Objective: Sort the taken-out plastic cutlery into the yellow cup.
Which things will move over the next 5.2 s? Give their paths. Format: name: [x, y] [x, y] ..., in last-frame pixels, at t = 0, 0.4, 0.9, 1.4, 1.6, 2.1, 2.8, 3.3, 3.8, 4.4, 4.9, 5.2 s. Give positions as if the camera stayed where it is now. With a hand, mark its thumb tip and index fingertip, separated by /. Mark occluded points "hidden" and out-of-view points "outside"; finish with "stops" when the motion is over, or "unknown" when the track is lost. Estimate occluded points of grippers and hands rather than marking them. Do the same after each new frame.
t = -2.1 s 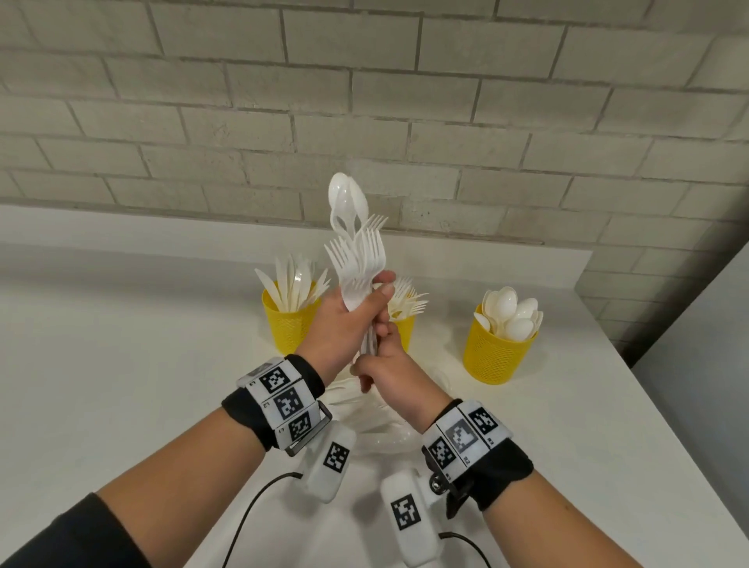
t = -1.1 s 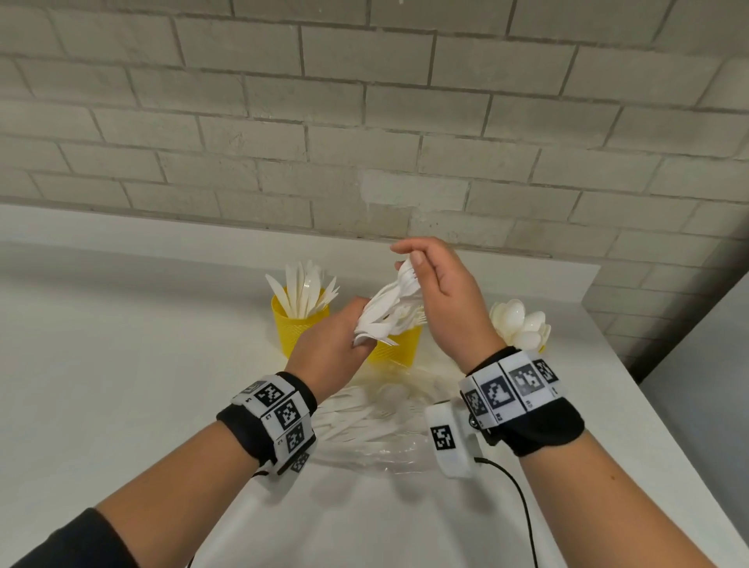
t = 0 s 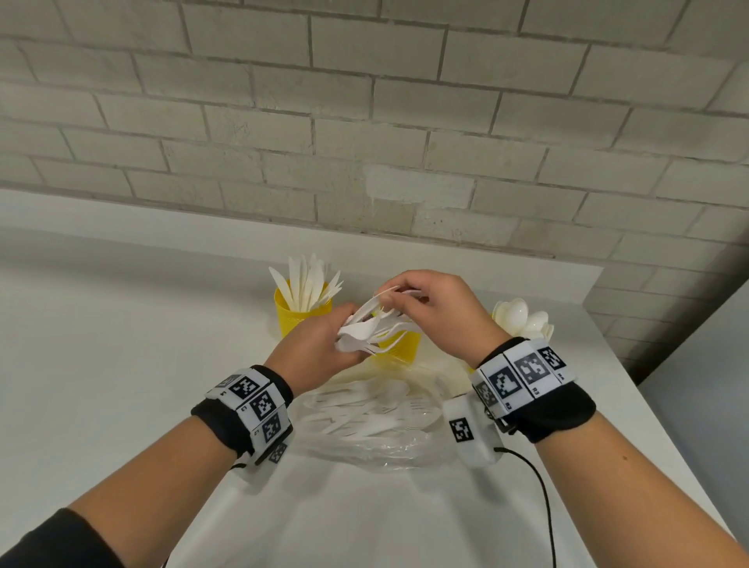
bunch of white plastic cutlery: [372, 326] [380, 305] [326, 295] [286, 280] [287, 273] [322, 273] [334, 276] [345, 274] [328, 267] [309, 259] [239, 251] [263, 260]
left hand: [370, 351]/[368, 324] [368, 343]/[365, 326] [334, 328]/[331, 312] [299, 303]/[291, 291] [300, 296]/[293, 285] [344, 304]/[337, 290] [368, 306]/[360, 295] [379, 300]/[373, 294] [330, 285]/[358, 284] [333, 273]/[346, 284] [260, 270]/[263, 278] [283, 281]/[284, 289]
right hand: [382, 297]/[375, 298] [423, 233]/[425, 248] [365, 191]/[370, 207] [319, 270]/[328, 279] [313, 257]/[319, 259] [342, 267]/[354, 265] [362, 270]/[366, 277] [390, 255]/[374, 258] [340, 278]/[342, 278] [339, 276]/[347, 302] [338, 198]/[338, 223] [309, 264]/[327, 244]

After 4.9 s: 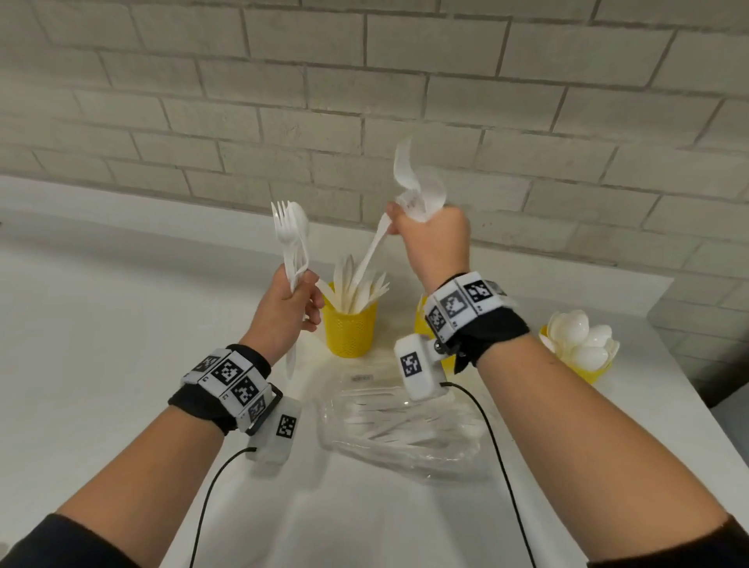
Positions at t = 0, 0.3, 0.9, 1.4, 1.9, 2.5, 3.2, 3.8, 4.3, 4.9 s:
bunch of white plastic cutlery: [291, 252] [314, 261] [396, 266] [393, 267] [420, 268] [417, 267] [363, 242] [308, 201] [329, 250] [560, 304]
left hand: [311, 272]/[313, 279] [333, 283]/[333, 291] [402, 290]/[404, 301] [399, 293]/[400, 303] [416, 295]/[415, 286] [450, 319]/[421, 286] [371, 253]/[384, 266] [320, 221]/[338, 228] [335, 273]/[346, 269] [466, 346]/[456, 314]
right hand: [391, 201]/[390, 226] [357, 267]/[375, 246] [478, 252]/[469, 265] [444, 299]/[443, 293] [416, 260]/[434, 264] [441, 258]/[458, 255] [443, 289]/[442, 270] [377, 321]/[366, 309] [368, 252]/[379, 228] [568, 281]/[576, 262]

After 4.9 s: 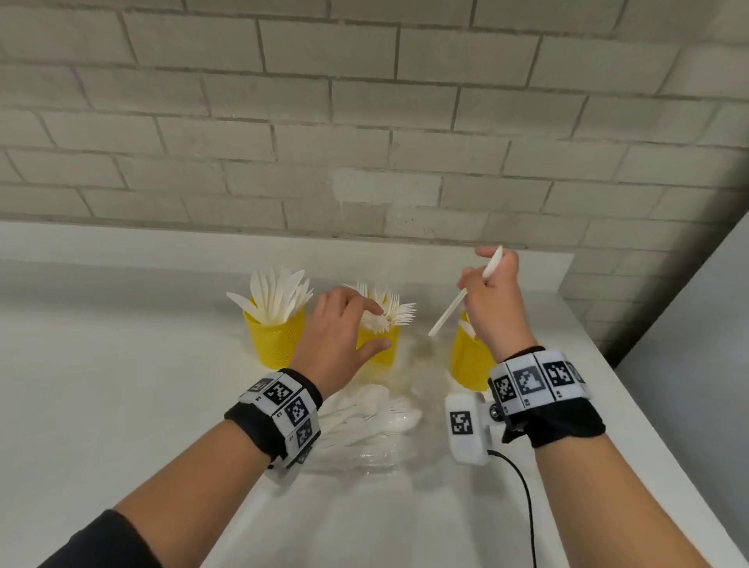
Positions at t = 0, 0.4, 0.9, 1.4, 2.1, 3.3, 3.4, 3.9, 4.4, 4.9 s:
bunch of white plastic forks and spoons: [365, 420] [365, 420] [365, 420] [365, 420] [363, 423] [328, 323] [314, 310] [296, 306] [293, 315] [286, 298]
left hand: [390, 341]/[377, 311] [384, 315]/[378, 307] [340, 294]/[351, 274] [304, 306]/[311, 290] [355, 447]/[336, 401] [362, 344]/[350, 366] [350, 324]/[354, 347] [332, 317]/[351, 334] [334, 328]/[340, 350] [309, 299]/[326, 317]
right hand: [472, 268]/[477, 250] [493, 299]/[490, 283] [453, 310]/[441, 303] [405, 393]/[380, 374] [383, 413]/[382, 399] [379, 296]/[382, 264] [377, 306]/[373, 274] [353, 290]/[345, 286] [323, 300]/[333, 295] [406, 229]/[412, 236]

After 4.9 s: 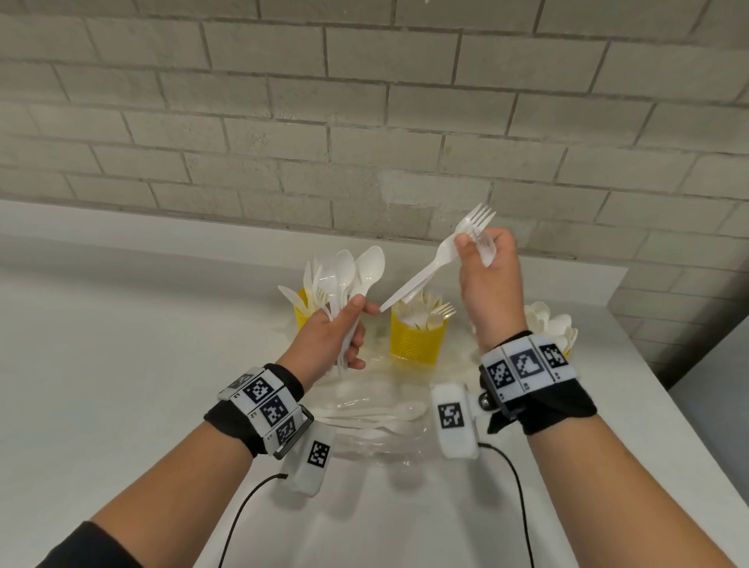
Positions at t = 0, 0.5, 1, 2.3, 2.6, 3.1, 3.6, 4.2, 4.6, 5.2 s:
bunch of white plastic forks and spoons: [348, 290] [352, 294] [360, 296] [371, 296] [362, 292] [368, 297] [447, 288] [599, 292] [559, 323] hidden
left hand: [362, 294]/[376, 313] [365, 306]/[376, 322] [369, 307]/[383, 319] [393, 336]/[381, 297] [384, 324]/[369, 310] [372, 318]/[374, 303] [450, 329]/[454, 289] [527, 359]/[520, 338] [530, 366]/[524, 351] [375, 395]/[395, 385]
right hand: [463, 231]/[469, 239] [429, 305]/[429, 318] [481, 234]/[467, 244] [371, 313]/[374, 290] [459, 241]/[453, 226] [415, 281]/[428, 265] [412, 296]/[427, 295] [563, 282]/[576, 296] [530, 316]/[543, 299] [430, 397]/[426, 397]

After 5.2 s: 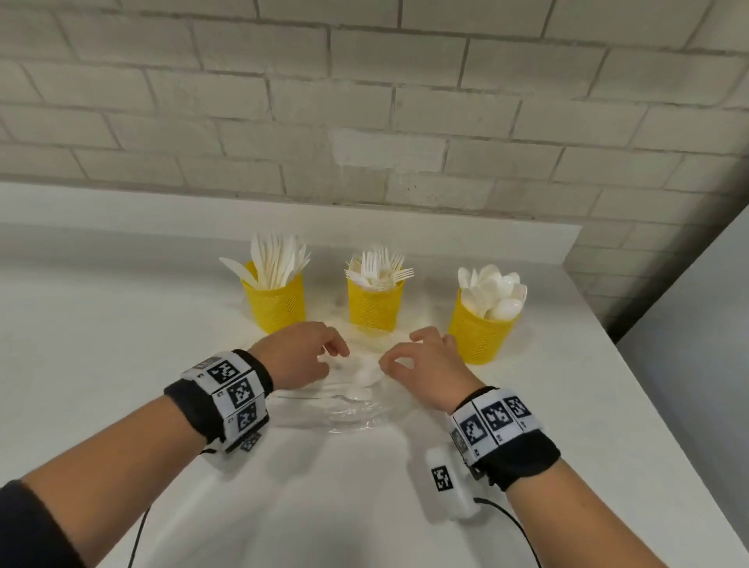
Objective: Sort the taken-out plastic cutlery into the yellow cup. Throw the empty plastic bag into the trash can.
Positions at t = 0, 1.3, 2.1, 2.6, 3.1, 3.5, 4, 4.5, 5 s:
bunch of white plastic spoons and knives: [345, 388] [305, 280] [234, 245] [388, 268] [569, 242] [491, 281] hidden hidden hidden
clear plastic bag: [345, 386] [345, 386] [345, 386] [345, 386] [345, 386] [345, 386] [345, 386] [297, 396] [54, 418]
left hand: [329, 365]/[349, 353] [323, 297]/[336, 290] [248, 266]/[258, 260] [386, 324]/[383, 290] [478, 325]/[471, 307] [481, 322]/[473, 309] [419, 331]/[427, 314] [333, 435]/[332, 337] [319, 354]/[315, 328]
right hand: [384, 363]/[380, 363] [307, 282]/[316, 300] [278, 205]/[286, 203] [374, 266]/[376, 267] [544, 237]/[548, 242] [488, 276]/[502, 249] [462, 287]/[438, 268] [361, 408]/[335, 381] [359, 364]/[341, 335]

